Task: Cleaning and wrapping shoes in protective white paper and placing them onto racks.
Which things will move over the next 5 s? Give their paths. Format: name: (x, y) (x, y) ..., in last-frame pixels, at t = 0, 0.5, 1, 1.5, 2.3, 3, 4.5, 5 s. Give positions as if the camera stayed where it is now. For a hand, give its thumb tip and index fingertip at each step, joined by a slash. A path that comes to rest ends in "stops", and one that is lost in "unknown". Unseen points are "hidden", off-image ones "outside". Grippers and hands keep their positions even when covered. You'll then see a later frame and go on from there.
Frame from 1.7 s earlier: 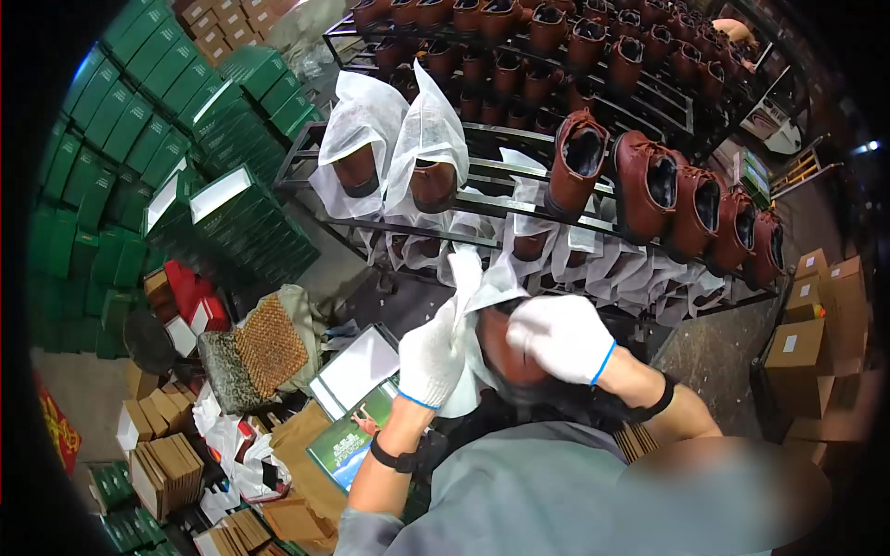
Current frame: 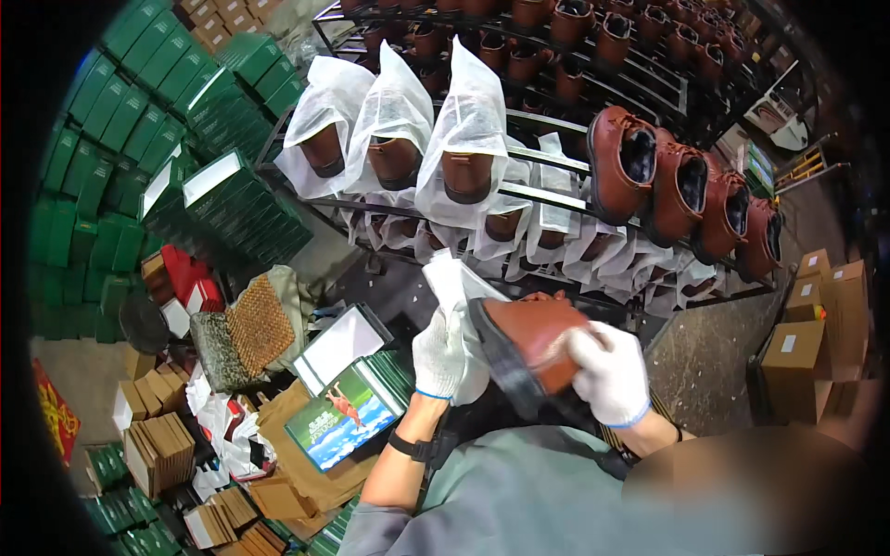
brown leather shoe: (528, 345) (535, 351) (545, 221) (542, 167) stops
brown leather shoe: (622, 163) (622, 163) (622, 163) (622, 163) (582, 350) (578, 363) (618, 171) (618, 171)
brown leather shoe: (676, 192) (676, 192) (676, 192) (676, 192) (676, 192) (676, 192) (632, 354) (631, 364)
bundle of white wrapping bags: (452, 313) (490, 308) (449, 309) (490, 312) (522, 311) (564, 311) (559, 308) (608, 324)
left hand: (455, 314)/(456, 302) (490, 316)/(488, 300) (453, 329)/(456, 306) (468, 296)/(476, 291) (517, 315)/(516, 305) (553, 328)/(556, 312) (561, 312)/(561, 300) (604, 333)/(608, 319)
right hand: (572, 354)/(565, 354) (544, 338)/(545, 346) (554, 280)/(562, 275) (581, 292)/(588, 291) (589, 390)/(593, 383) (607, 348)/(604, 336) (656, 384)/(657, 374) (638, 361)/(633, 350)

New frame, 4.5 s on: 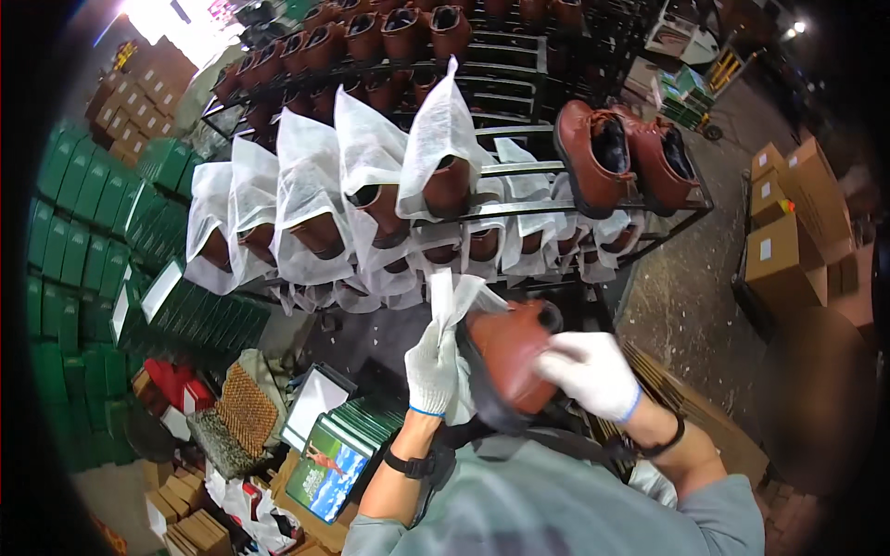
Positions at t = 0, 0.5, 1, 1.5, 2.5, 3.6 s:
brown leather shoe: (510, 359) (525, 365) (533, 145) (519, 172) stops
brown leather shoe: (594, 158) (594, 158) (594, 158) (594, 158) (561, 368) (578, 184)
bundle of white wrapping bags: (449, 327) (484, 333) (478, 318) (501, 329) (522, 331) (545, 329)
left hand: (451, 330)/(451, 317) (480, 344)/(483, 327) (451, 313)/(466, 301) (467, 310)/(474, 304) (523, 331)/(524, 315) (522, 305)/(527, 301)
right hand: (551, 382)/(555, 370) (528, 361)/(529, 348) (520, 223)/(525, 207) (593, 250)/(601, 220) (560, 402)/(573, 397) (600, 315)/(601, 317)

